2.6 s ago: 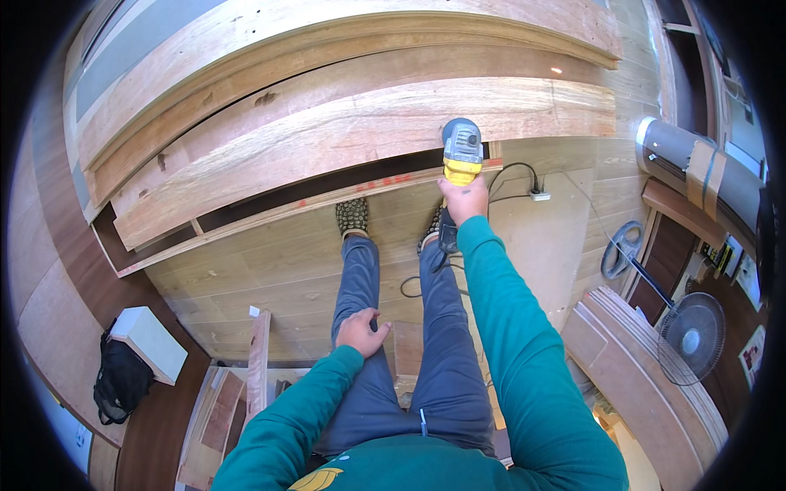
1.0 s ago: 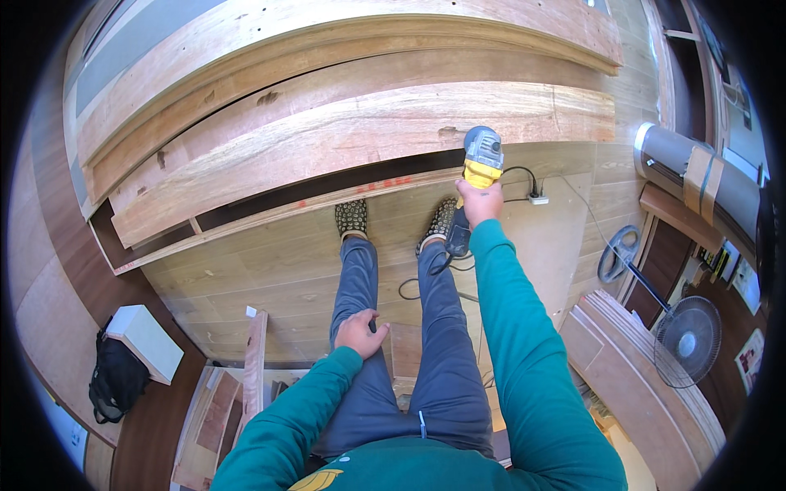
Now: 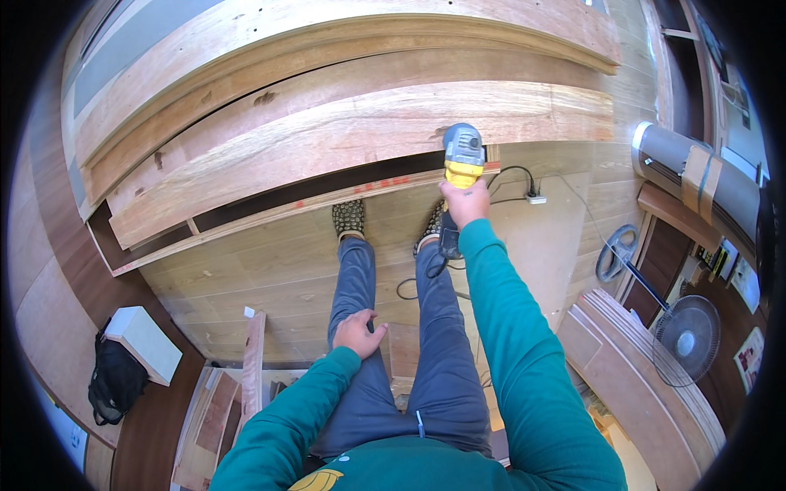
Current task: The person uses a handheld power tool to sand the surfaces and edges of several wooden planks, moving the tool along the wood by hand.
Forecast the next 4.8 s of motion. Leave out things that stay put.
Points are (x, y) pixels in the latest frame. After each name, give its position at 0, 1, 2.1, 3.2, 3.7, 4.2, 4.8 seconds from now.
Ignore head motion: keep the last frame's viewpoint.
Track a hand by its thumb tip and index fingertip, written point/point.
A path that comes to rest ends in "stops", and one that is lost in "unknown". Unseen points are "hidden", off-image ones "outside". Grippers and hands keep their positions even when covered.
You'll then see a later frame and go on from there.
yellow angle grinder: (461, 179) (474, 160) (454, 144) (451, 141) (451, 143) (450, 143) (467, 149)
right hand: (441, 182)/(463, 178) (453, 162)/(470, 154) (433, 146)/(453, 141) (430, 145)/(450, 142) (430, 145)/(451, 140) (430, 146)/(448, 143) (448, 150)/(464, 145)

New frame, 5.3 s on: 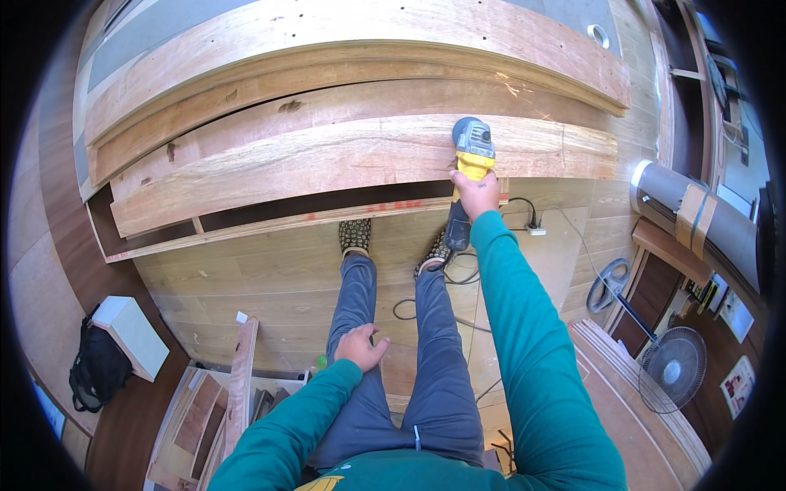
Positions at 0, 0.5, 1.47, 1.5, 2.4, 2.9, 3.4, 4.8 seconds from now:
left hand: (386, 341)/(375, 331) (385, 340)/(375, 331) (386, 339)/(376, 330) (387, 339)/(376, 329) (481, 224)/(453, 205) stops

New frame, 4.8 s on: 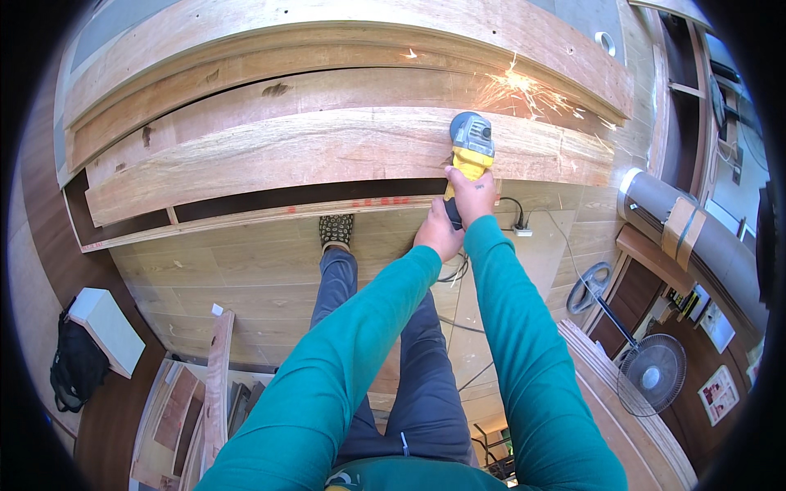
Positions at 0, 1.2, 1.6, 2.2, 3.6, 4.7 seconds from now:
yellow angle grinder: (468, 166) (469, 166) (467, 164) (476, 166) (474, 166) (486, 181)
left hand: (471, 226)/(443, 206) (472, 225)/(444, 203) (474, 225)/(443, 202) (475, 224)/(449, 205) (475, 225)/(449, 208) (478, 239)/(453, 219)
right hand: (448, 168)/(465, 166) (450, 169)/(467, 168) (449, 167)/(466, 165) (455, 168)/(469, 165) (452, 167)/(472, 169) (465, 177)/(475, 178)

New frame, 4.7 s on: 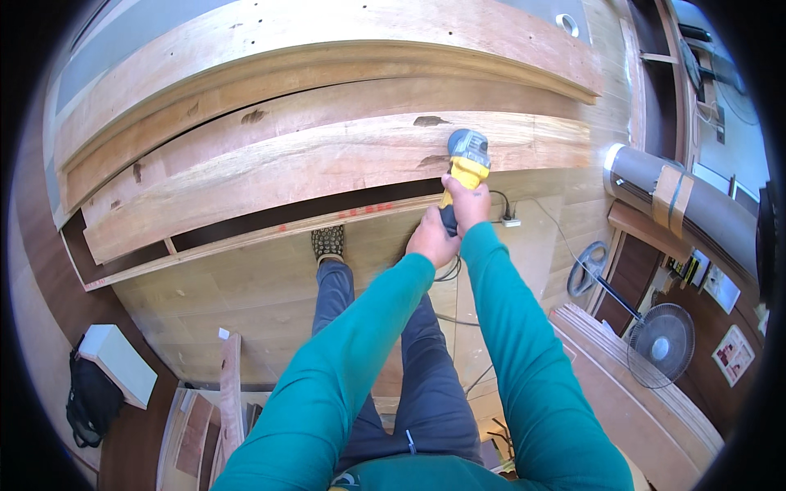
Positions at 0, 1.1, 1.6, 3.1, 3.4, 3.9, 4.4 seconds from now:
yellow angle grinder: (464, 177) (455, 275) (469, 266) (480, 264) (485, 264) (489, 264) (481, 264)
left hand: (464, 234)/(438, 218) (404, 171)/(393, 139) (412, 157)/(401, 119) unknown
right hand: (443, 176)/(454, 176) (455, 275)/(446, 265) (473, 265)/(461, 256) (484, 264)/(471, 254) (491, 263)/(476, 253) (494, 262)/(480, 253) (486, 262)/(473, 252)

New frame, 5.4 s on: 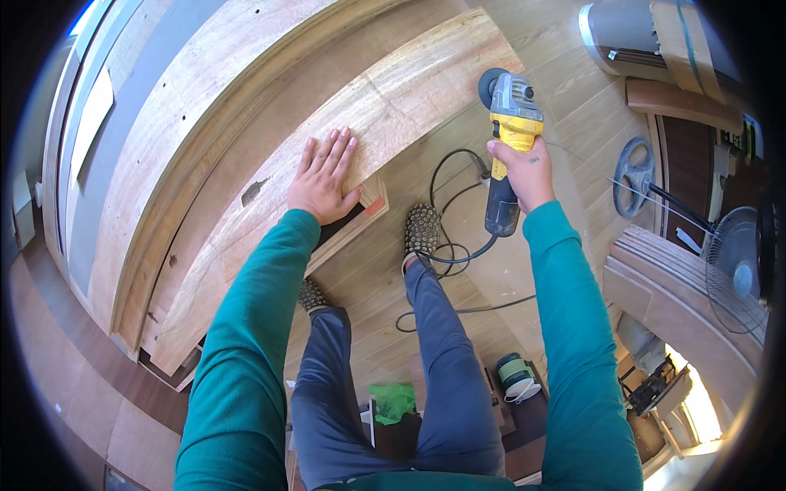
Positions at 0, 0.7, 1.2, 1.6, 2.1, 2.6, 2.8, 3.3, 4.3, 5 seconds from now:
yellow angle grinder: (511, 141) (503, 139) (507, 142) (505, 143) (506, 139) (500, 141) (512, 137) (506, 139) (485, 259) (465, 296)
right hand: (492, 144)/(508, 131) (484, 144)/(508, 132) (487, 148)/(511, 137) (485, 150)/(510, 140) (486, 145)/(511, 137) (483, 150)/(508, 138) (490, 143)/(513, 134) (485, 146)/(509, 137) (468, 269)/(480, 248) (452, 305)/(464, 281)

